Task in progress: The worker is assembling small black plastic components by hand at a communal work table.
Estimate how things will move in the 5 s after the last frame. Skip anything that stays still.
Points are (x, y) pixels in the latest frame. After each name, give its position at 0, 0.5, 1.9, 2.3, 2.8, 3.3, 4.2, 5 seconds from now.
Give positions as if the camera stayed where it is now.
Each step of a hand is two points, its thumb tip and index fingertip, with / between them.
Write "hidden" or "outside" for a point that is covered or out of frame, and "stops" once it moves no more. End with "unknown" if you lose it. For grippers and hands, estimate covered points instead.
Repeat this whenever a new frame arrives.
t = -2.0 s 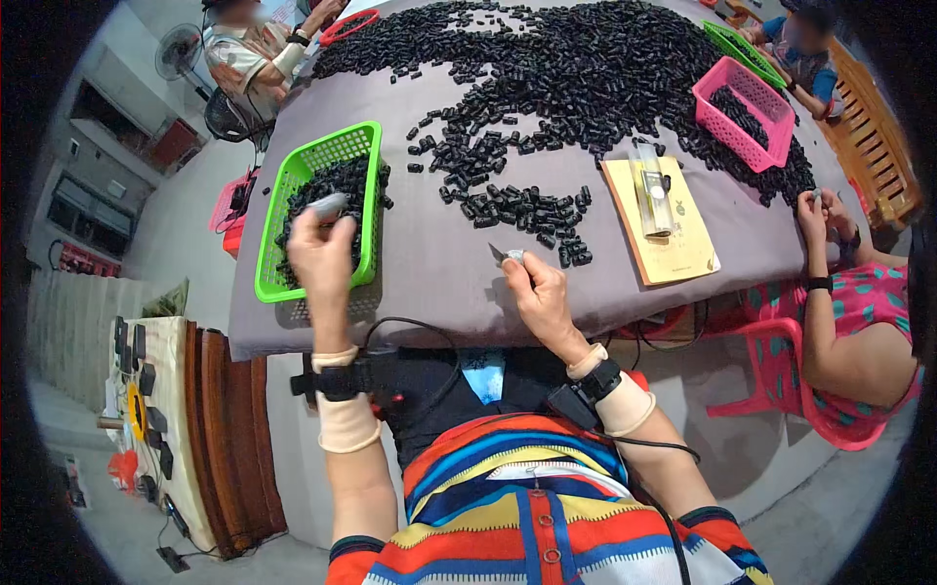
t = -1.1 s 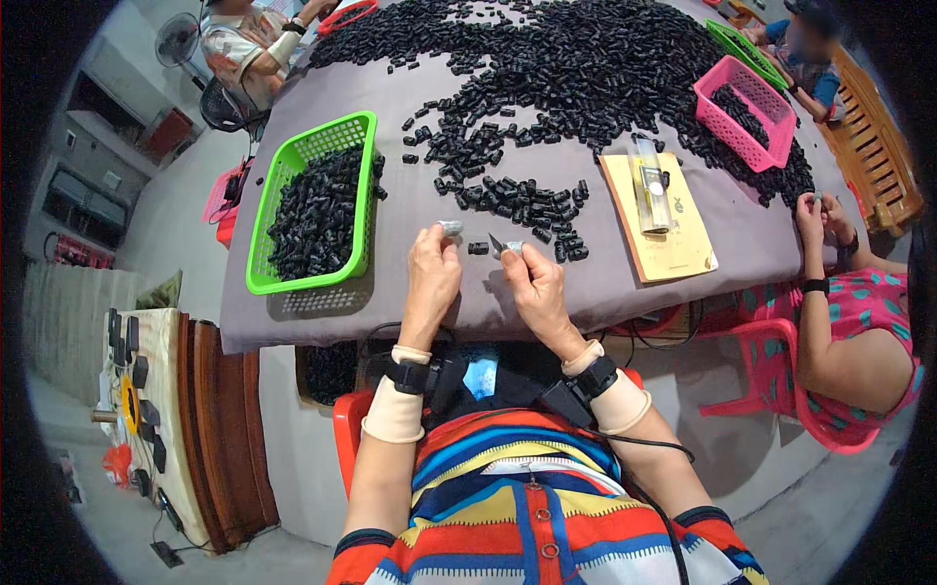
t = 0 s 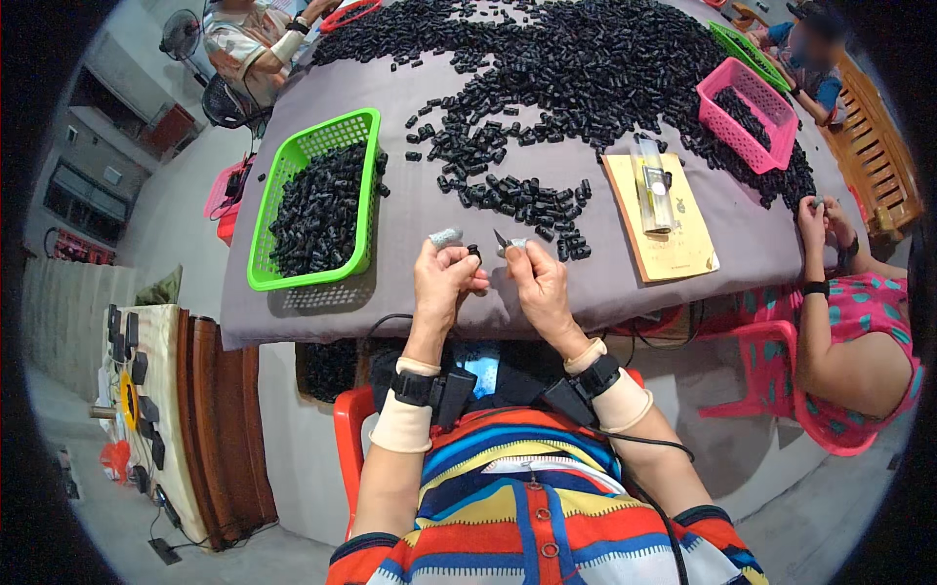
small trimming knife: (505, 243) (476, 267) (476, 265) (478, 264) (471, 274) stops
left hand: (474, 254)/(468, 241) (460, 263)/(464, 245) stops
right hand: (510, 249)/(515, 265) (487, 274)/(495, 276) (485, 271)/(497, 274) (487, 271)/(499, 274) (484, 279)/(495, 280) stops

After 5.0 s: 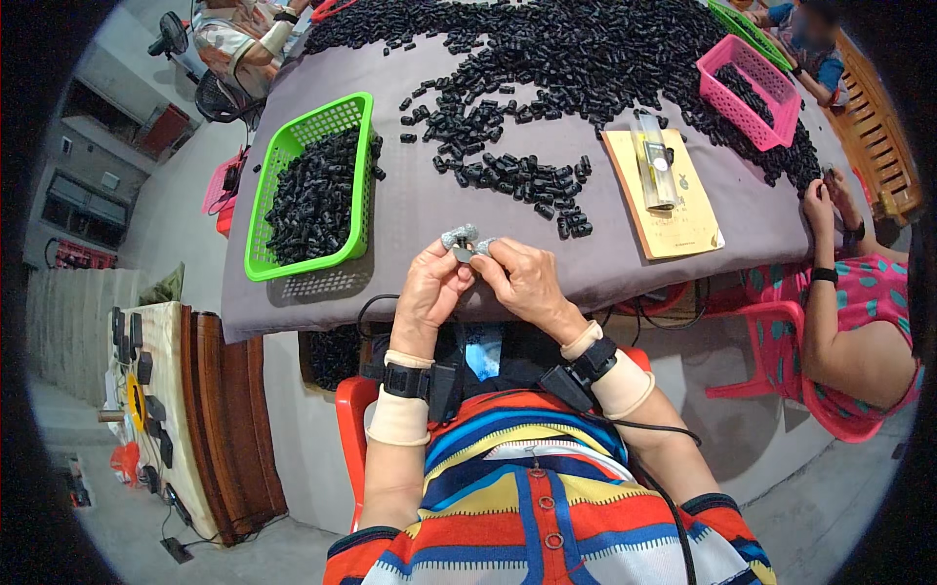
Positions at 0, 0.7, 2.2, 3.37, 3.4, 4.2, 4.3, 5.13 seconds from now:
small trimming knife: (467, 254) (476, 243) (513, 214) (469, 255) stops
small black plastic component: hidden hidden (469, 216) (464, 245) stops
left hand: (456, 246)/(466, 230) (463, 244)/(471, 234) (476, 226)/(469, 210) (455, 248)/(461, 226) stops
right hand: (479, 259)/(493, 264) (483, 250)/(495, 258) (522, 218)/(519, 246) (482, 259)/(495, 261) stops

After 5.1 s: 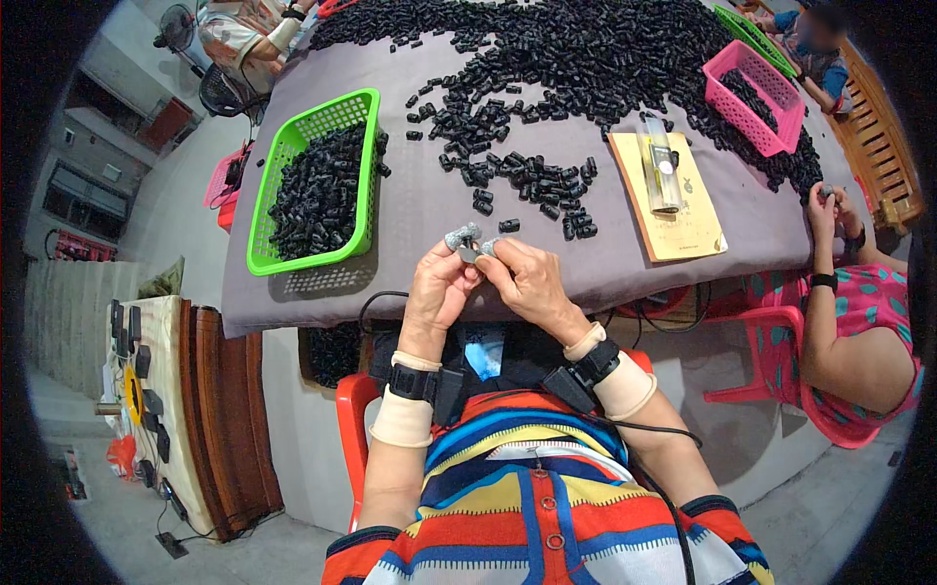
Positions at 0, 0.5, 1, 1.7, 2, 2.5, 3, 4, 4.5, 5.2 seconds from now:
small trimming knife: (471, 254) (469, 249) (486, 242) (502, 230) (498, 228) (475, 251) (471, 252) (487, 246) (482, 248) (473, 258)
small black plastic component: hidden hidden hidden (482, 197) (467, 208) (469, 239) stops
left hand: (462, 248)/(471, 229) (463, 249)/(471, 230) (375, 209)/(371, 191) (492, 200)/(475, 196) (471, 215)/(463, 204) (460, 242)/(468, 225) (460, 241)/(468, 229) (469, 247)/(470, 226) (467, 246)/(473, 227) (461, 250)/(465, 230)
right hand: (483, 259)/(498, 264) (480, 255)/(495, 260) (496, 248)/(512, 259) (508, 237)/(517, 250) (505, 236)/(517, 250) (486, 256)/(500, 258) (485, 257)/(499, 261) (493, 252)/(512, 259) (490, 252)/(507, 259) (488, 263)/(499, 264)

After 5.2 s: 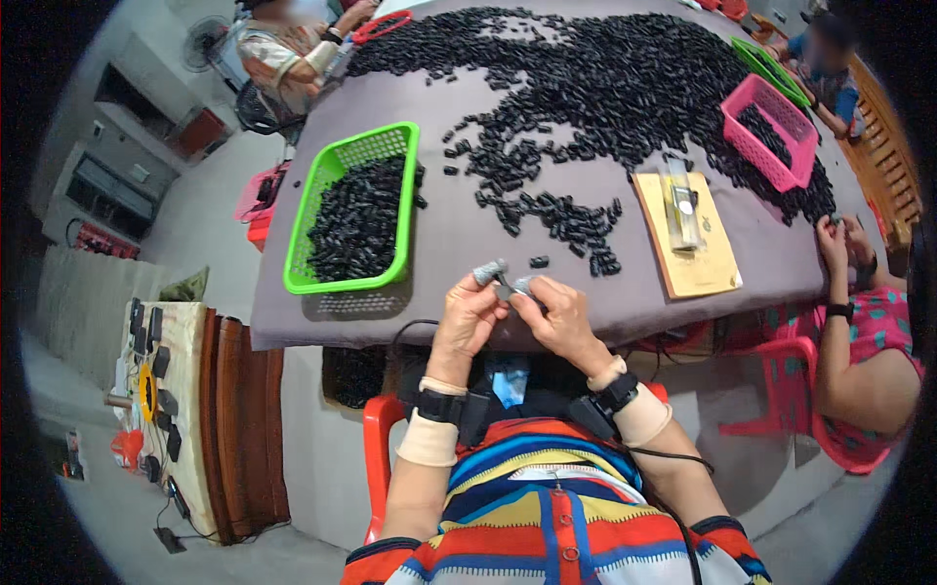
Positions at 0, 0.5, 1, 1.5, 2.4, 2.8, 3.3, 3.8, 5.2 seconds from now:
small trimming knife: (507, 292) (505, 294) (504, 292) (501, 289) (503, 287) (513, 279) (565, 254) (553, 263) (509, 284)
small black plastic component: (499, 278) (502, 282) (501, 279) (501, 278) (502, 278) (462, 260) hidden hidden hidden
small black plastic component: (539, 262) (539, 262) (539, 262) (539, 262) (539, 262) (539, 262) (539, 262) (538, 274) (504, 272)
left hand: (495, 284)/(499, 266) (494, 288)/(501, 269) (495, 284)/(503, 268) (497, 284)/(504, 268) (500, 284)/(506, 269) (460, 261)/(456, 243) (510, 248)/(508, 233) (534, 281)/(533, 270) (497, 276)/(503, 260)
right hand: (520, 298)/(530, 300) (519, 298)/(531, 301) (517, 296)/(529, 300) (511, 295)/(525, 300) (514, 293)/(528, 298) (522, 286)/(533, 291) (576, 252)/(562, 274) (559, 260)/(555, 284) (521, 291)/(532, 294)

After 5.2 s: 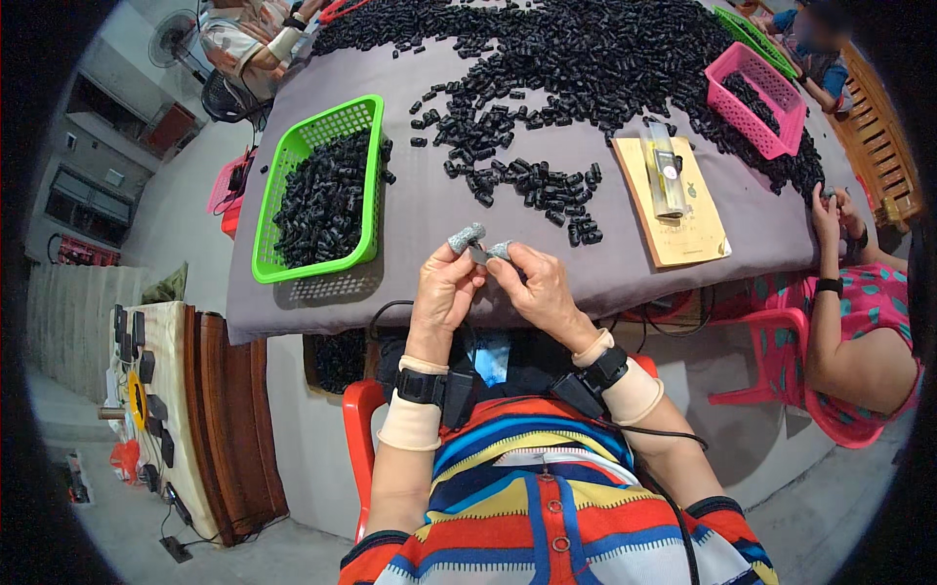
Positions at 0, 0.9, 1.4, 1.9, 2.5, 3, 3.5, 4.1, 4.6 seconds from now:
small trimming knife: (480, 256) (503, 246) (506, 244) (480, 261) (478, 261) (476, 260) (477, 259) (478, 258) (493, 247)

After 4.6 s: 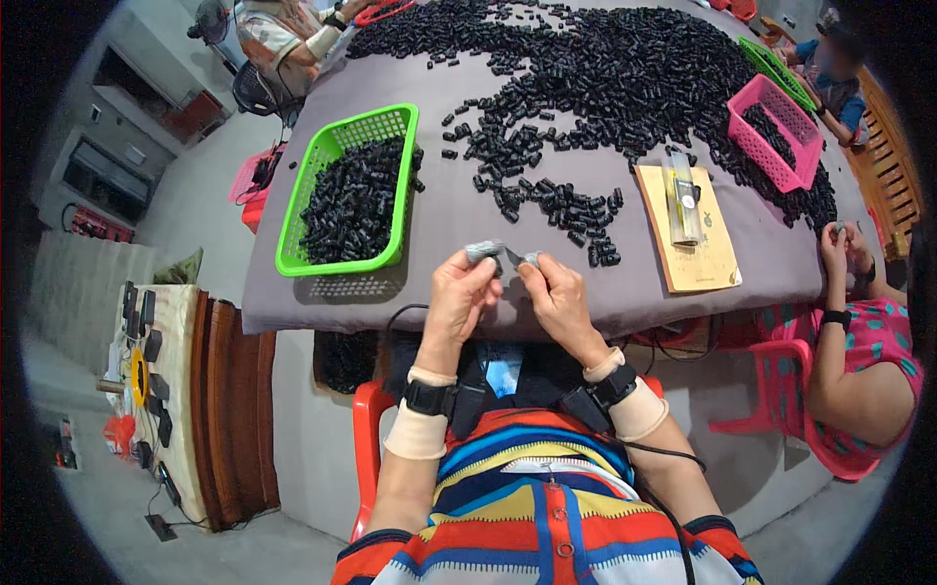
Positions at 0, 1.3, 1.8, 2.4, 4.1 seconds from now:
small trimming knife: (515, 260) (537, 251) (512, 264) (498, 274) (495, 274)
left hand: (485, 258)/(489, 243) (515, 245)/(516, 227) (496, 259)/(501, 240) (489, 270)/(498, 249) (491, 272)/(498, 251)
right hand: (521, 267)/(533, 279) (540, 256)/(549, 275) (522, 269)/(532, 279) (509, 281)/(523, 283) (507, 279)/(520, 284)

